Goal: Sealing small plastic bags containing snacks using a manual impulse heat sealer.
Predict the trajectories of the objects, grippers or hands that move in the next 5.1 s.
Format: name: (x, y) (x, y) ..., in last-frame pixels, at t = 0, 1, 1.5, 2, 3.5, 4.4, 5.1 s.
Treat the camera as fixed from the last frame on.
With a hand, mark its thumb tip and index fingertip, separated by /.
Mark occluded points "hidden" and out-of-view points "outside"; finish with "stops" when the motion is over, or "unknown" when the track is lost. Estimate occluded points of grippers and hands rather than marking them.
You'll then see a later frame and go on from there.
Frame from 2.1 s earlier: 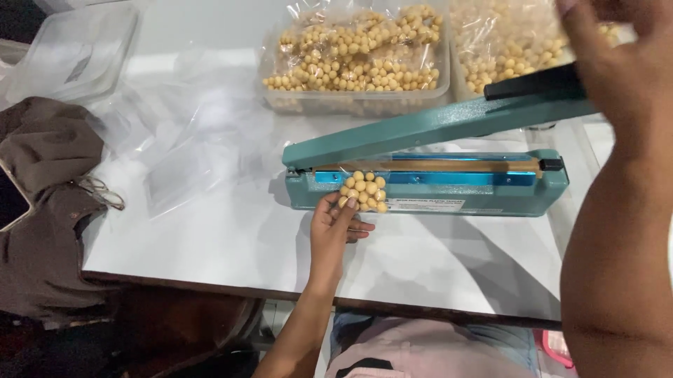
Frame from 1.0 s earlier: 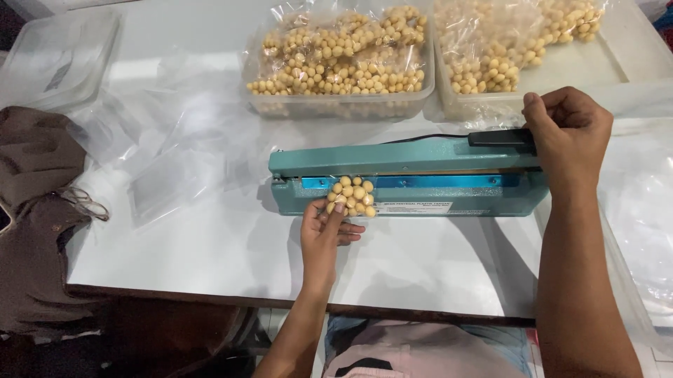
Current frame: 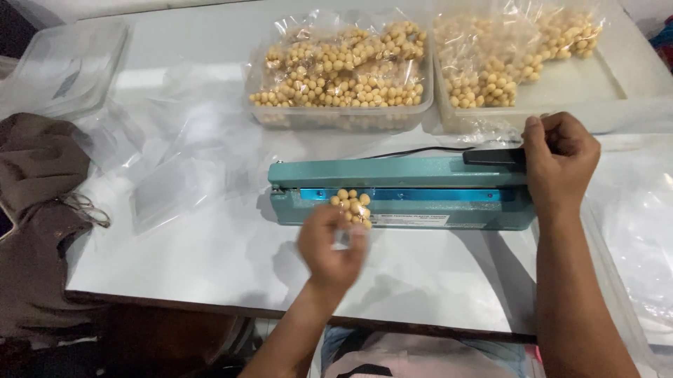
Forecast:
teal heat sealer arm with black handle: (410, 170) (404, 174) (403, 173) (404, 173) (407, 170) (437, 136) (440, 138)
left hand: (358, 224)/(345, 217) (564, 176)/(534, 121) (564, 180)/(533, 122) (564, 182)/(534, 122) (572, 174)/(542, 110) (350, 229)/(332, 216) (334, 213)/(338, 216)
right hand: (533, 119)/(534, 143) (531, 127)/(535, 154) (532, 125)/(538, 155) (533, 124)/(542, 155) (542, 108)/(546, 141) (595, 51)/(592, 56) (492, 211)/(500, 215)

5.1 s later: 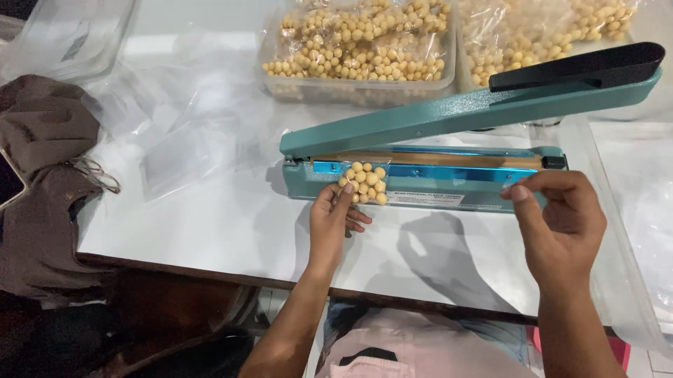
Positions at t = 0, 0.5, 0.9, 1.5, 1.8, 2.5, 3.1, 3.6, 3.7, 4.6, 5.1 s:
small clear bag of round yellow snacks: (365, 181) (399, 192) (452, 195) (452, 200) (451, 198) (446, 191) (403, 143) outside outside hidden hidden
left hand: (350, 186)/(353, 190) (384, 207)/(384, 200) (432, 224)/(420, 191) (437, 178)/(442, 176) (438, 178)/(441, 180) (422, 168)/(428, 167) (370, 124)/(371, 125) outside outside (474, 174)/(481, 157) (462, 288)/(471, 272)
right hand: (517, 187)/(525, 191) (476, 200)/(484, 198) (463, 208)/(463, 195) (467, 193)/(466, 175) (470, 187)/(467, 183) (484, 177)/(477, 170) (468, 202)/(455, 186) (423, 238)/(412, 242) (422, 237)/(415, 243) (447, 245)/(435, 240) (626, 184)/(602, 173)

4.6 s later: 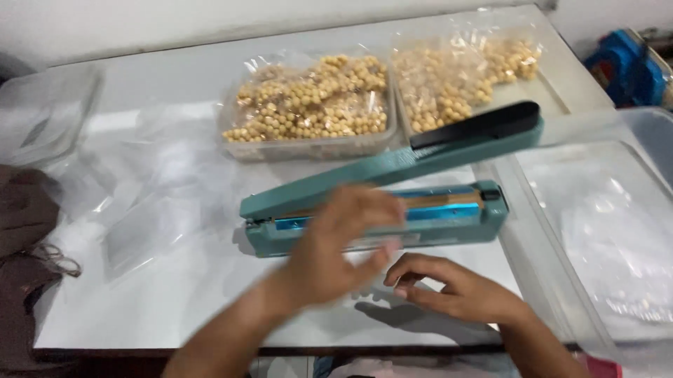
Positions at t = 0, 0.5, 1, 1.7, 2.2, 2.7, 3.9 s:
small clear bag of round yellow snacks: hidden hidden hidden (454, 105) (516, 61) (568, 193) (371, 247)
left hand: (394, 236)/(399, 219) (427, 331)/(435, 311) (403, 303)/(407, 288) (403, 295)/(407, 285) (401, 297)/(405, 286) (409, 299)/(419, 282) (353, 237)/(366, 234)
right hand: (401, 292)/(391, 288) (547, 211)/(528, 202) (465, 99)/(480, 76) (470, 86)/(472, 77) (555, 29)/(556, 21) (650, 146)/(644, 183) (389, 241)/(386, 236)

